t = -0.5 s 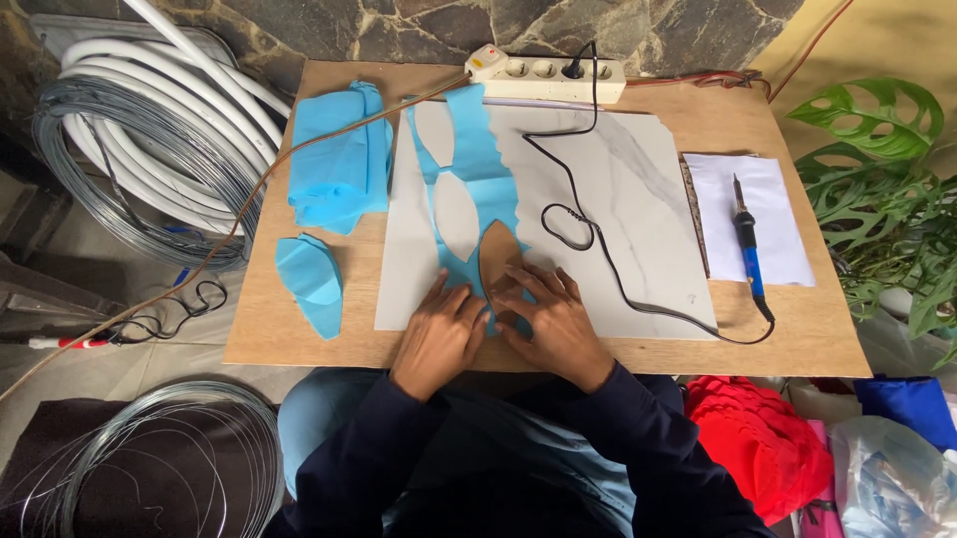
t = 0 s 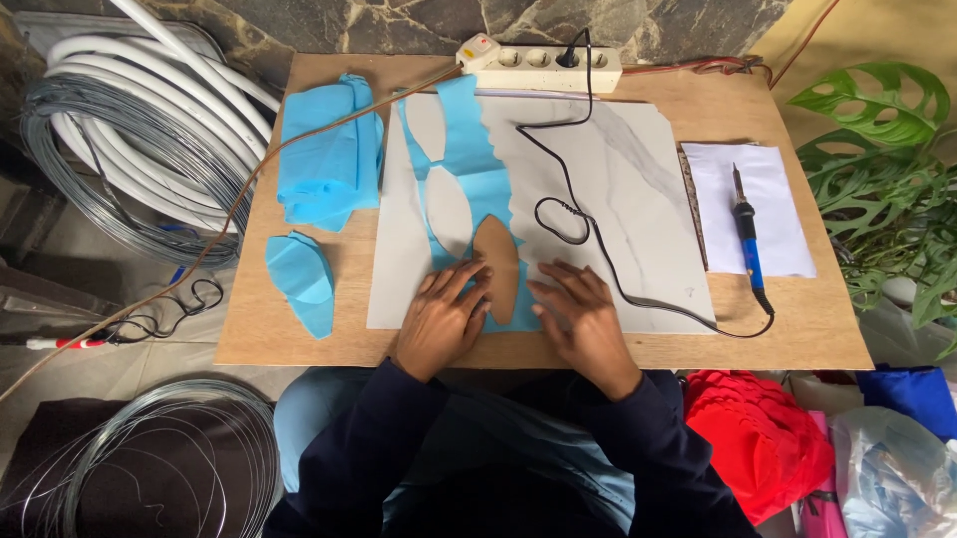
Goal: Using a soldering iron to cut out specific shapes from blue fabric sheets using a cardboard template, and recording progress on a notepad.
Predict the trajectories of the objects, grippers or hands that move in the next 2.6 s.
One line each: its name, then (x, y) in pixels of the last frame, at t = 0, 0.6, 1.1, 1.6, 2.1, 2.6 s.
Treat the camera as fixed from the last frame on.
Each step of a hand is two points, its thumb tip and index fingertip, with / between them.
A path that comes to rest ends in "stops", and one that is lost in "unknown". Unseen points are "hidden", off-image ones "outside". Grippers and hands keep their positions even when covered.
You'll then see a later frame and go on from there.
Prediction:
right hand: (534, 307)/(525, 288) (512, 311)/(514, 282) (507, 318)/(510, 281) (508, 316)/(513, 280) (506, 323)/(515, 279) (518, 313)/(514, 278)

